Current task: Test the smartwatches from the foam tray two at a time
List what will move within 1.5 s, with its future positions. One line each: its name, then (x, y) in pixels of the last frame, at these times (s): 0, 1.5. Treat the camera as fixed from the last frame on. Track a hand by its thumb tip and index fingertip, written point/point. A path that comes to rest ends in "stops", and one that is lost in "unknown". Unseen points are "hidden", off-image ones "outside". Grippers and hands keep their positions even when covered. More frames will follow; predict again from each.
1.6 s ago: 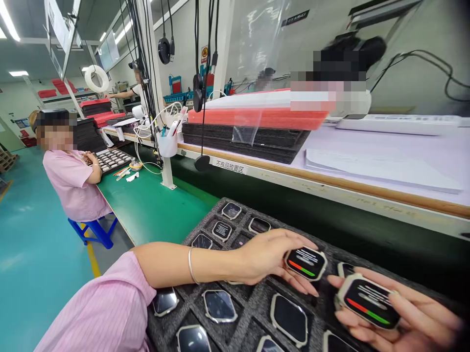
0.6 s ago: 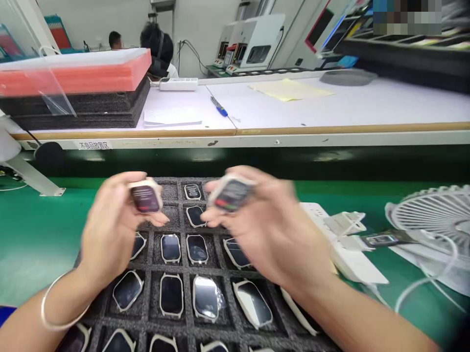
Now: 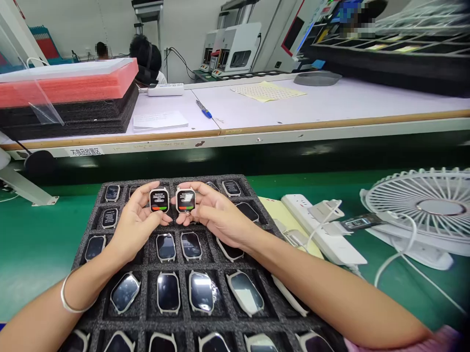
left hand: (167, 212)/(159, 185) (168, 209)/(164, 197)

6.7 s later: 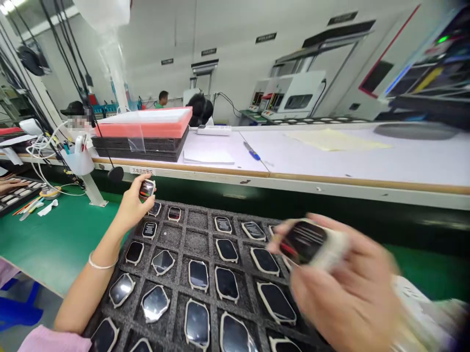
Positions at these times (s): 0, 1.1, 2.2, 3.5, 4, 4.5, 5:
silver square smartwatch: (148, 189) (195, 213) (203, 237) (206, 196) (216, 125) (222, 140) (204, 230)
silver square smartwatch: (310, 244) (227, 221) (228, 244) (236, 202) (284, 128) (290, 140) (232, 238)
left hand: (152, 198)/(150, 179) (210, 234)/(199, 199) (204, 249)/(201, 222) (213, 217)/(208, 173) (237, 157)/(219, 82) (244, 174)/(229, 102) (217, 251)/(206, 211)
right hand: (279, 244)/(279, 212) (231, 239)/(222, 209) (224, 256)/(221, 230) (242, 193)/(229, 184) (294, 165)/(280, 93) (295, 180)/(275, 110) (237, 263)/(227, 220)

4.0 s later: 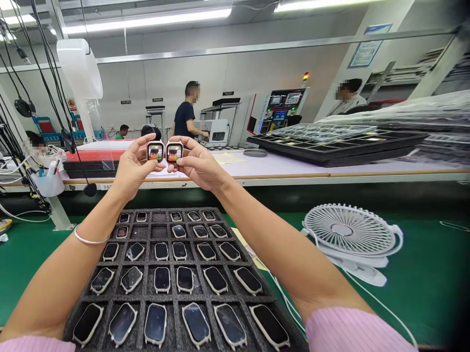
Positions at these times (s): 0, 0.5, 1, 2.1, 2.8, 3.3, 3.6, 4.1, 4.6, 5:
silver square smartwatch: (155, 152) (158, 157) (161, 209) (163, 221) (161, 222) (163, 223) (164, 223) (155, 217) (143, 229) hidden
silver square smartwatch: (174, 153) (177, 156) (175, 210) (177, 221) (178, 221) (178, 222) (180, 222) (178, 219) (163, 228) (161, 231)
left hand: (163, 163)/(155, 136) (167, 169)/(159, 143) (168, 218)/(162, 199) (168, 223)/(164, 213) (162, 224)/(160, 214) (162, 221)/(164, 214) (162, 221)/(164, 214) (162, 225)/(156, 210) (144, 236)/(144, 223) (165, 230)/(166, 225)
right hand: (177, 163)/(172, 142) (179, 168)/(174, 147) (178, 221)/(173, 202) (175, 223)/(173, 215) (180, 229)/(175, 215) (178, 229)/(174, 215) (176, 224)/(176, 215) (179, 227)/(176, 212) (161, 237)/(159, 224) (184, 211)/(185, 211)

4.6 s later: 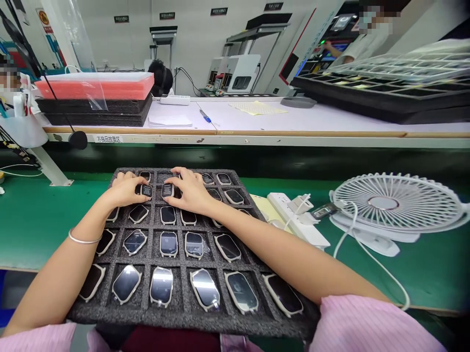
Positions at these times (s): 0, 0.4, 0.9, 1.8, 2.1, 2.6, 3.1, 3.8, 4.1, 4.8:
silver square smartwatch: (189, 195) (189, 195) (196, 194) (157, 185) (157, 186) (159, 188) stops
silver square smartwatch: hidden (213, 195) (210, 190) (176, 189) (176, 188) (178, 189) stops
left hand: (146, 198)/(146, 184) (171, 193)/(172, 187) (195, 200)/(192, 191) (164, 188)/(158, 180) (166, 188)/(159, 178) (167, 191)/(161, 180) stops
right hand: (166, 199)/(164, 185) (196, 172)/(196, 171) (206, 197)/(209, 192) (178, 192)/(169, 186) (180, 190)/(170, 185) (183, 193)/(173, 186) stops

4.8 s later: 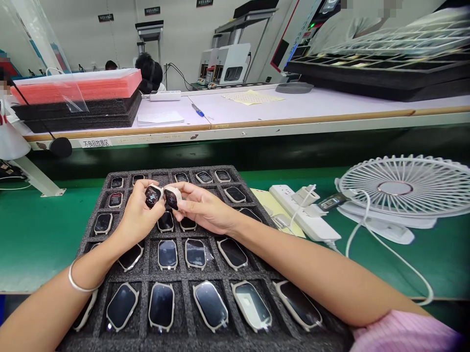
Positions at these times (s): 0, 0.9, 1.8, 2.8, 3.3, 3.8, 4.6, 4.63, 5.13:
silver square smartwatch: (153, 196) (150, 194) (160, 193) (160, 194) (163, 196) (163, 195) (162, 194) (162, 195) (206, 299)
silver square smartwatch: (172, 198) (172, 195) (180, 191) (181, 192) (182, 194) (182, 194) (180, 193) (181, 194) (181, 201)
right hand: (177, 204)/(167, 190) (176, 199)/(166, 186) (180, 200)/(175, 181) (178, 201)/(174, 183) (181, 185)/(176, 184) (177, 198)/(176, 186) (178, 198)/(173, 184) (178, 199)/(173, 184) (181, 221)/(174, 182)

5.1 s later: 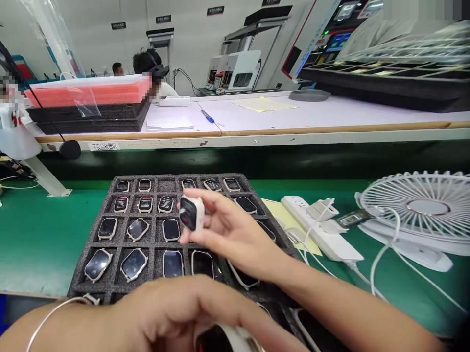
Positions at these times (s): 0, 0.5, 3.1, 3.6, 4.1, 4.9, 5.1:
silver square smartwatch: (224, 339) (159, 195) hidden hidden (160, 196) (176, 208) (176, 210)
silver square smartwatch: (191, 213) (231, 248) hidden hidden hidden (196, 208) (197, 211)
right hand: (191, 235)/(184, 193) (221, 270)/(211, 223) unknown

